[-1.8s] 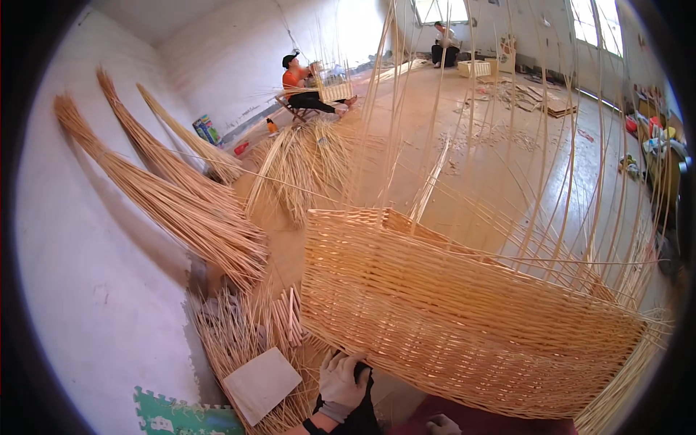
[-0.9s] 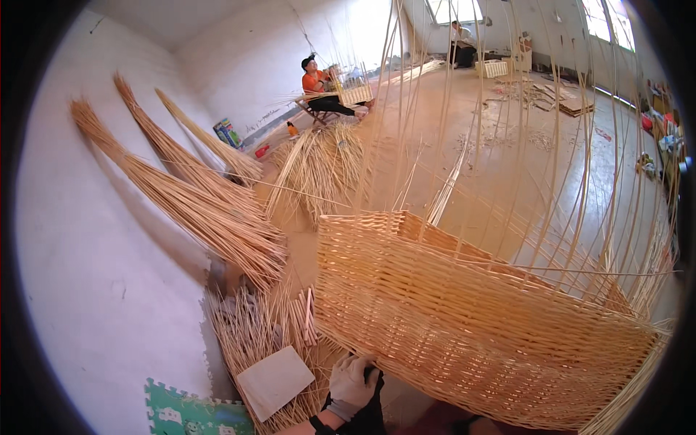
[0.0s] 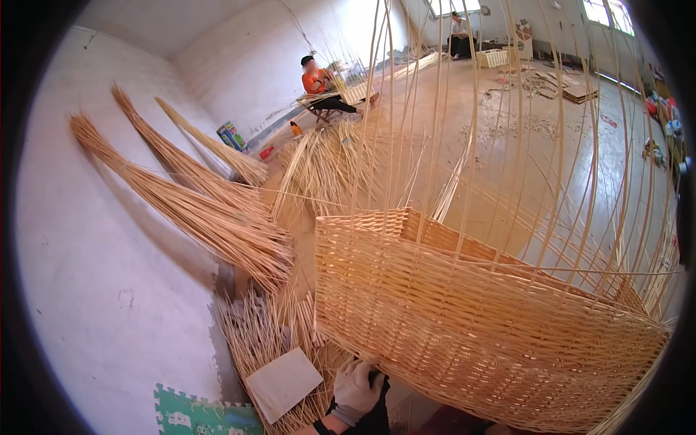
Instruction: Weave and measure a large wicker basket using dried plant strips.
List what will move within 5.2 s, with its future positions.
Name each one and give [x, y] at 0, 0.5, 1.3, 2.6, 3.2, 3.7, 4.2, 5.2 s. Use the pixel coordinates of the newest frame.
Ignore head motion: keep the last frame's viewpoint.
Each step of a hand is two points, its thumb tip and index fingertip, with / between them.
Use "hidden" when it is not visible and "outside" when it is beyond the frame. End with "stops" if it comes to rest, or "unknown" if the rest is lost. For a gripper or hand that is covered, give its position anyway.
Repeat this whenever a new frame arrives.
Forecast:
left hand: [381, 374]/[374, 362] [381, 375]/[375, 364] [381, 374]/[376, 362] outside outside unknown
right hand: [456, 380]/[463, 376] [456, 379]/[463, 375] [457, 378]/[465, 373] outside outside outside outside unknown

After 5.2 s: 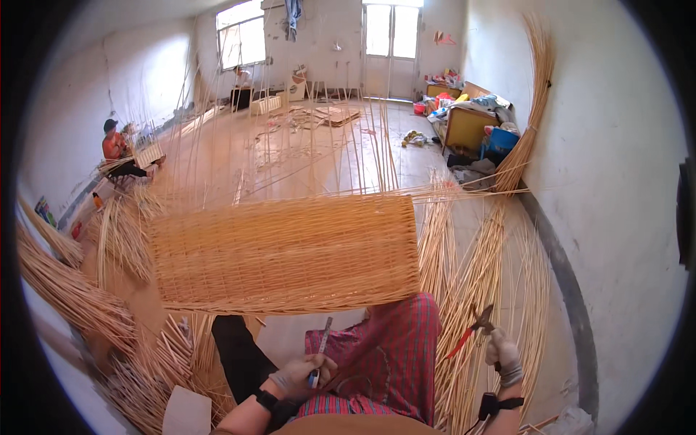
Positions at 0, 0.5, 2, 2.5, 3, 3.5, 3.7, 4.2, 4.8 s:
blue tape measure: [313, 377] [332, 383] [338, 379] [337, 380] [337, 381] [337, 382] [337, 383] [338, 380] [344, 375]
red-handled pruning shears: [478, 324] [431, 354] [445, 302] [429, 310] [403, 309] [409, 312] [398, 313] [387, 312] [387, 312]
left hand: [323, 356]/[336, 368] [345, 370]/[353, 380] [349, 374]/[347, 383] [349, 374]/[345, 385] [348, 376]/[345, 385] [349, 377]/[346, 384] [347, 377]/[347, 384] [350, 378]/[347, 387] [353, 369]/[355, 376]
right hand: [490, 336]/[484, 342] [414, 368]/[443, 337] [431, 310]/[437, 302] [420, 312]/[432, 301] [402, 321]/[413, 301] [406, 324]/[416, 300] [400, 324]/[406, 300] [394, 323]/[398, 300] [397, 325]/[399, 301]

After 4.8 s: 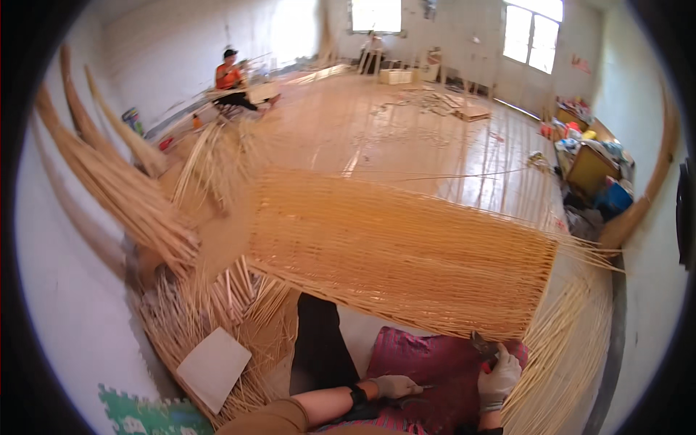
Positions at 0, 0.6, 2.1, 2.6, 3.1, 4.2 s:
blue tape measure: [408, 390] [401, 392] [426, 365] [440, 314] [429, 350] [411, 350]
red-handled pruning shears: [485, 351] [485, 356] [533, 354] [525, 355] [523, 359] [536, 359]
left hand: [421, 390]/[416, 394] [417, 392]/[408, 397] [446, 341]/[444, 351] [444, 282]/[451, 291] [433, 319]/[439, 329] [417, 327]/[425, 332]
right hand: [487, 366]/[503, 345] [487, 365]/[500, 349] [519, 356]/[519, 351] [506, 362]/[509, 354] [507, 362]/[507, 357] [526, 357]/[520, 361]

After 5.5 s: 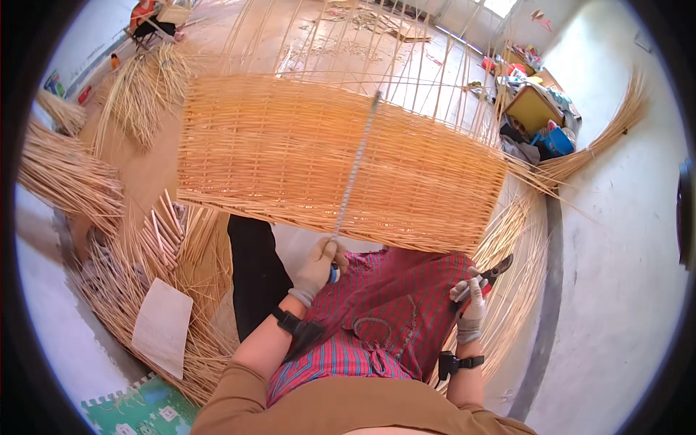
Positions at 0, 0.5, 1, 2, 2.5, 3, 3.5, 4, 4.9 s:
blue tape measure: [334, 273] [319, 269] [321, 273] [278, 271] [276, 269] [290, 284] [279, 279] [278, 278] [274, 271]
left hand: [335, 243]/[343, 250] [318, 237]/[327, 237] [319, 243]/[327, 245] [271, 235]/[280, 242] [274, 237]/[282, 236] [288, 251]/[296, 257] [270, 248]/[280, 255] [267, 245]/[277, 251] [271, 240]/[281, 242]

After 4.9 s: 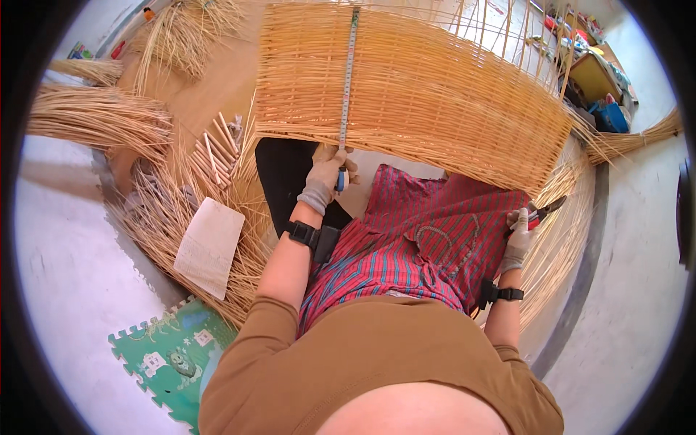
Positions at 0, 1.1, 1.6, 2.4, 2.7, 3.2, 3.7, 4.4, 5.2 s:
large rectangular wicker basket: [409, 92] [409, 92] [409, 92] [391, 101] [394, 98] [393, 103] [398, 103] [405, 106] [402, 108]
red-handled pruning shears: [541, 214] outside outside outside outside outside [373, 3] [412, 7] [406, 14]
left hand: [341, 148]/[350, 151] [240, 7]/[228, 3] [234, 25]/[239, 25] [362, 48]/[365, 19] [369, 31]/[368, 23] [396, 36]/[398, 25] [428, 53]/[428, 36] [461, 50]/[458, 43] [465, 78]/[466, 65]
right hand: [524, 210]/[529, 204] outside outside outside outside outside outside [443, 9]/outside [433, 18]/[435, 3]

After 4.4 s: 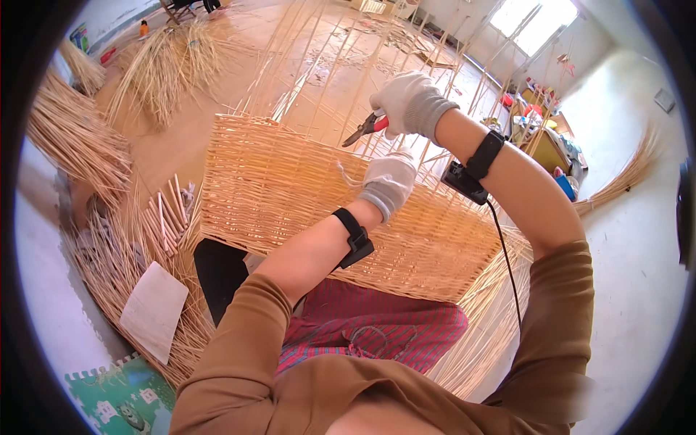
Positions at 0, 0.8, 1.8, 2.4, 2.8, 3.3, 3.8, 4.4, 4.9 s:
blue tape measure: hidden hidden [256, 194] [325, 273] [395, 295] [407, 283] [383, 305] [410, 276] [366, 293]
red-handled pruning shears: [367, 127] [359, 134] [342, 225] [349, 254] [417, 286] [426, 277] [407, 294] [431, 282] [390, 282]
bunch of thin wicker offcuts: hidden hidden hidden [331, 95] [354, 98] hidden hidden hidden hidden
left hand: [407, 169]/[405, 160] [404, 205]/[408, 189] [277, 124]/[276, 127] [328, 121]/[333, 124] [330, 79]/[331, 78] [134, 327]/[117, 323] [394, 181]/[387, 151] [408, 222]/[405, 200] [383, 289]/[376, 273]
right hand: [396, 134]/[387, 111] [384, 142]/[390, 123] [319, 255]/[318, 251] [329, 286]/[321, 275] [395, 297]/[393, 290] [407, 282]/[407, 280] [385, 310]/[385, 299] [402, 283]/[414, 274] [368, 294]/[365, 292]

